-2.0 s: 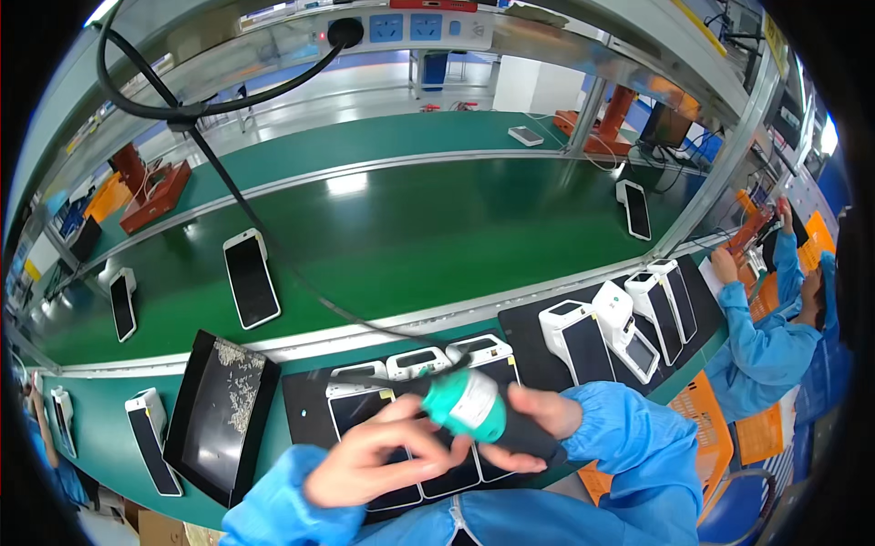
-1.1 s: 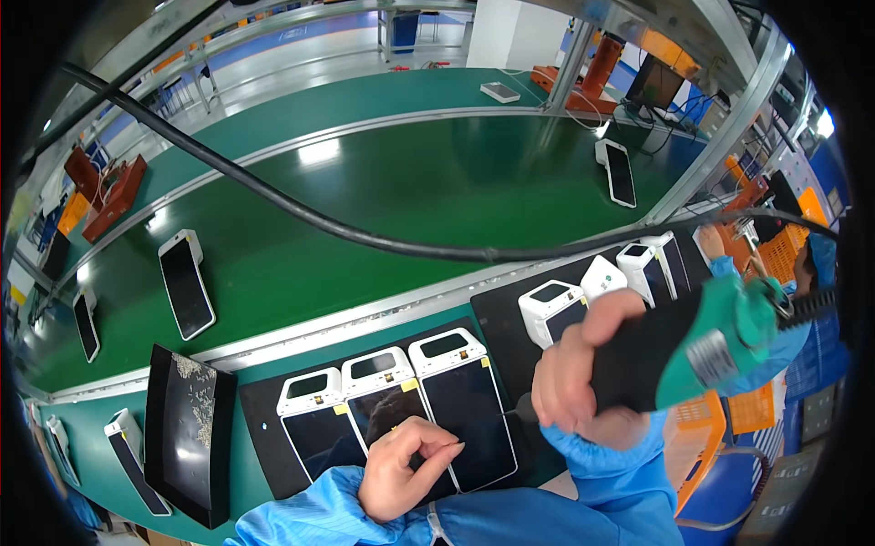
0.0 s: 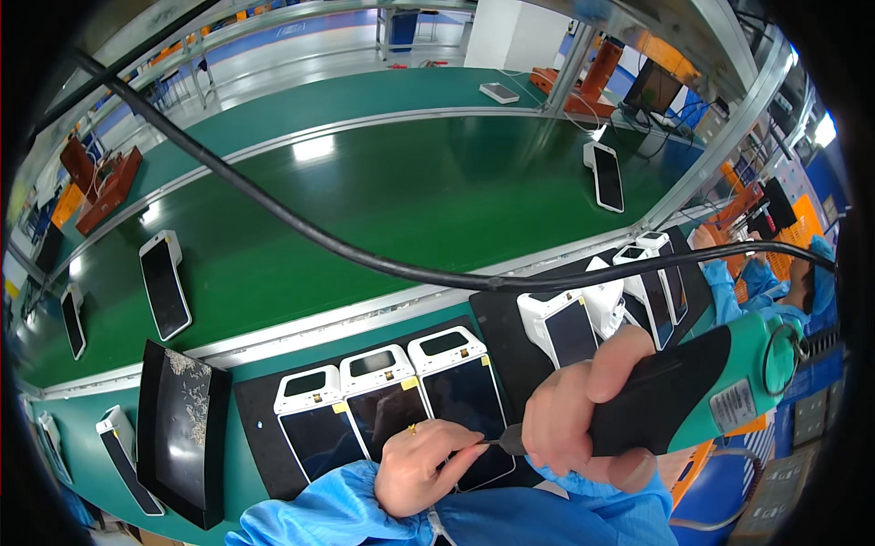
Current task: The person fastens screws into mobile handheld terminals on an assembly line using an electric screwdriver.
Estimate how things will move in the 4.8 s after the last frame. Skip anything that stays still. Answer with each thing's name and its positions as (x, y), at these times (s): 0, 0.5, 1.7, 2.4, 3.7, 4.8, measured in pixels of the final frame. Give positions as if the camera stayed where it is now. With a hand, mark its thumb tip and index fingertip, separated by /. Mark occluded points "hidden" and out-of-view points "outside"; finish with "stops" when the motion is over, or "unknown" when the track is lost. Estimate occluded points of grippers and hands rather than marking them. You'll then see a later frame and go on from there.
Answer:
green and black electric screwdriver: (663, 396) (622, 373) (583, 358) (611, 365) (583, 433) (583, 379)
left hand: (481, 449)/(475, 435) (465, 475)/(472, 419) (466, 472)/(465, 424) (197, 406)/(189, 401) (431, 479)/(409, 473) (455, 473)/(453, 421)
right hand: (622, 505)/(591, 393) (558, 427)/(581, 326) (492, 377)/(524, 317) (624, 387)/(579, 326) (589, 525)/(530, 437) (535, 444)/(540, 328)

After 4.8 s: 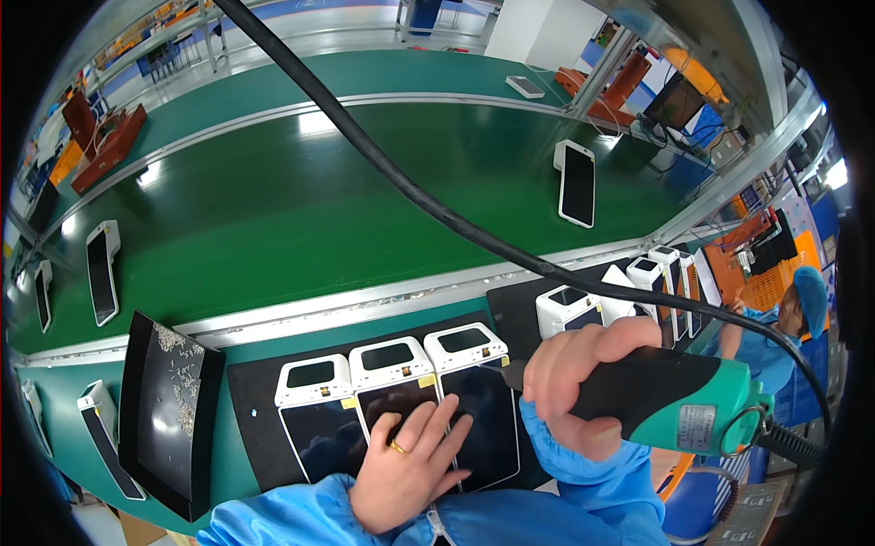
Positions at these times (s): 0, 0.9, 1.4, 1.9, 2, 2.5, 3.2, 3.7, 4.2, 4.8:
green and black electric screwdriver: (645, 396) (619, 383) (605, 369) (663, 360) (664, 361) (684, 385) (648, 455) (640, 454) (637, 388) (600, 397)
left hand: (464, 475)/(469, 422) (461, 484)/(468, 433) (456, 485)/(461, 436) (191, 400)/(182, 372) (198, 398)/(194, 388) (266, 431)/(263, 433) (430, 482)/(411, 469) (445, 467)/(430, 455) (445, 450)/(438, 399) (457, 481)/(458, 424)
right hand: (597, 460)/(602, 341) (540, 428)/(569, 339) (499, 396)/(532, 313) (667, 403)/(608, 310) (666, 403)/(610, 308) (713, 438)/(657, 340) (646, 540)/(594, 450) outside/(532, 437) (601, 462)/(581, 321) (479, 447)/(524, 342)

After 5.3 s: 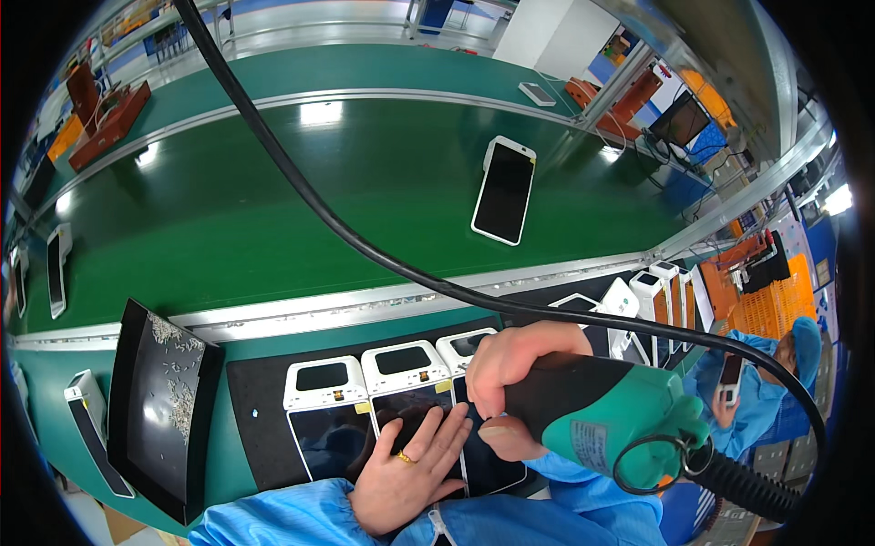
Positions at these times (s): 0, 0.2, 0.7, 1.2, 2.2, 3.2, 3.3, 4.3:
green and black electric screwdriver: (591, 407) (574, 400) (731, 399) (733, 417) (744, 382) (708, 392) (701, 392) (627, 373)
white handheld terminal with black screen: (479, 412) (479, 412) (479, 412) (481, 409) (189, 224) stops
white handheld terminal with black screen: (503, 190) (503, 190) (503, 190) (503, 190) (503, 190) (529, 431) (526, 430) (496, 417)
left hand: (457, 485)/(461, 430) (442, 474)/(449, 425) (486, 419)/(486, 356) (512, 475)/(499, 437) (410, 201)/(383, 180) (487, 456)/(491, 445) (483, 462)/(487, 438) (196, 376)/(191, 373)
right hand: (469, 423)/(505, 364) (449, 421)/(475, 356) (717, 432)/(703, 325) (716, 447)/(707, 362) (733, 402)/(716, 334) (642, 431)/(663, 358) (634, 429)/(654, 359) (582, 401)/(583, 352)

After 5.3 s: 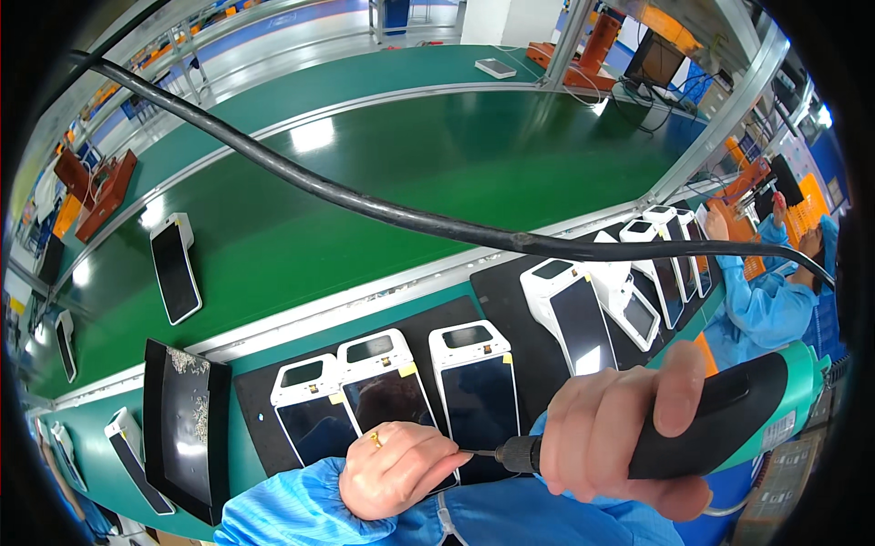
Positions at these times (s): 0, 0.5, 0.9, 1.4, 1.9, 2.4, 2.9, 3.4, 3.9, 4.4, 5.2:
green and black electric screwdriver: (684, 426) (687, 407) (676, 390) (639, 359) (638, 360) (630, 366) (615, 367) (650, 362) (658, 347) (654, 350) (637, 418)
left hand: (463, 456)/(452, 445) (481, 449)/(475, 435) (500, 411)/(497, 377) (481, 473)/(492, 418) unknown
right hand: (700, 509)/(673, 403) (650, 518)/(626, 394) (602, 474)/(617, 349) (575, 417)/(594, 310) (576, 415)/(587, 303) (567, 416)/(585, 312) (513, 393)/(540, 331) (598, 408)/(611, 279) (637, 402)/(607, 295) (634, 404)/(612, 296) (671, 506)/(635, 402)

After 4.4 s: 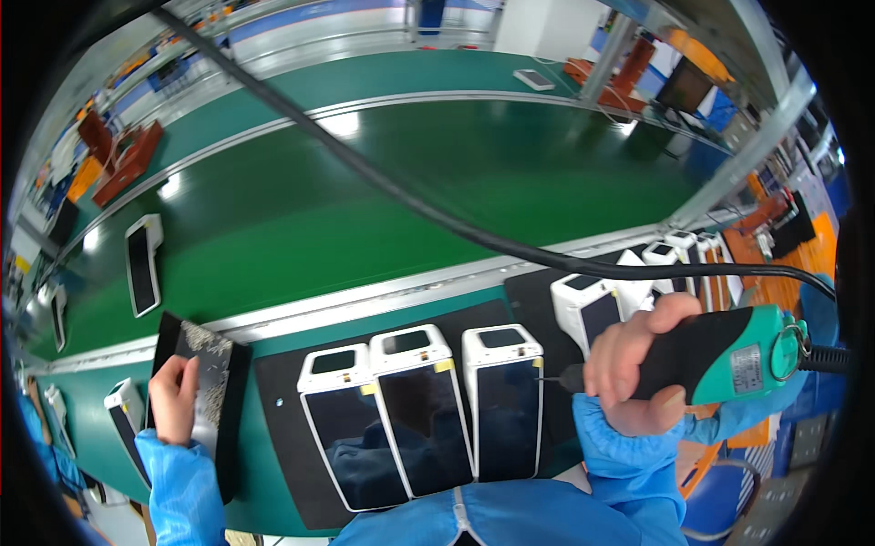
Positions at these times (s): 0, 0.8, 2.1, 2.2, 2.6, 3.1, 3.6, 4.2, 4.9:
green and black electric screwdriver: (694, 358) (685, 411) (659, 374) (657, 373) (649, 370) (630, 376) (688, 349) (690, 345) (672, 421)
left hand: (193, 362)/(193, 377) (473, 455)/(466, 443) (490, 475)/(509, 424) (490, 475)/(509, 423) (490, 475)/(509, 423) (488, 474)/(493, 434) (182, 373)/(175, 369) (210, 373)/(209, 373) (452, 456)/(459, 445)
right hand: (680, 401)/(659, 309) (709, 487)/(685, 396) (596, 445)/(624, 335) (592, 441)/(618, 336) (583, 434)/(607, 337) (529, 404)/(563, 353) (708, 380)/(665, 293) (700, 383)/(657, 302) (708, 500)/(683, 403)

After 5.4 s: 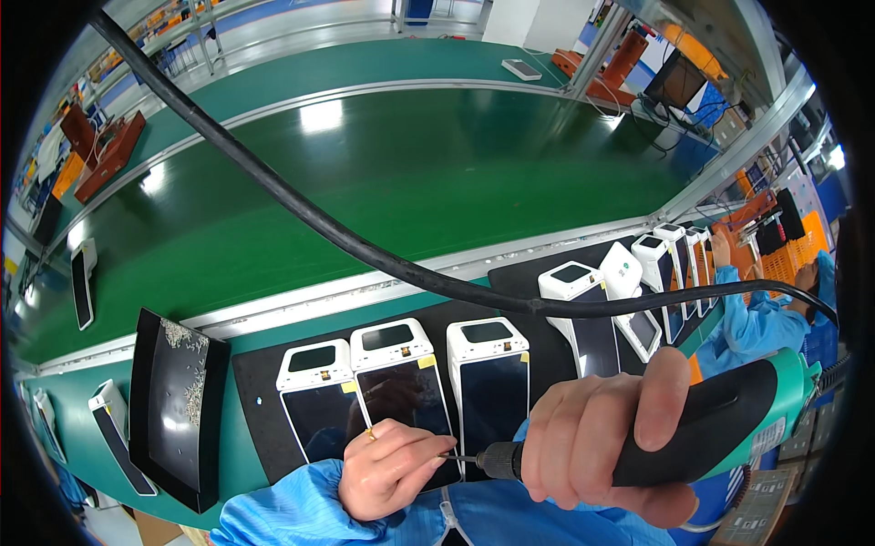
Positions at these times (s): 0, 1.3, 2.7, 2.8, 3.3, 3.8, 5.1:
green and black electric screwdriver: (670, 431) (621, 383) (737, 407) (747, 422) (748, 402) (726, 384) (688, 394)
white handheld terminal with black screen: (491, 393) (491, 393) (485, 395) (489, 397) (401, 233) (282, 199) (258, 211)
left hand: (441, 456)/(448, 442) (471, 465)/(480, 415) (540, 459)/(528, 422) (545, 457)/(522, 423) (468, 241)/(430, 236) (284, 226)/(281, 206) (309, 461)/(312, 456)
right hand: (692, 511)/(654, 418) (542, 452)/(561, 338) (753, 443)/(751, 353) (744, 469)/(756, 378) (746, 455)/(754, 373) (686, 446)/(689, 346) (638, 492)/(633, 393)

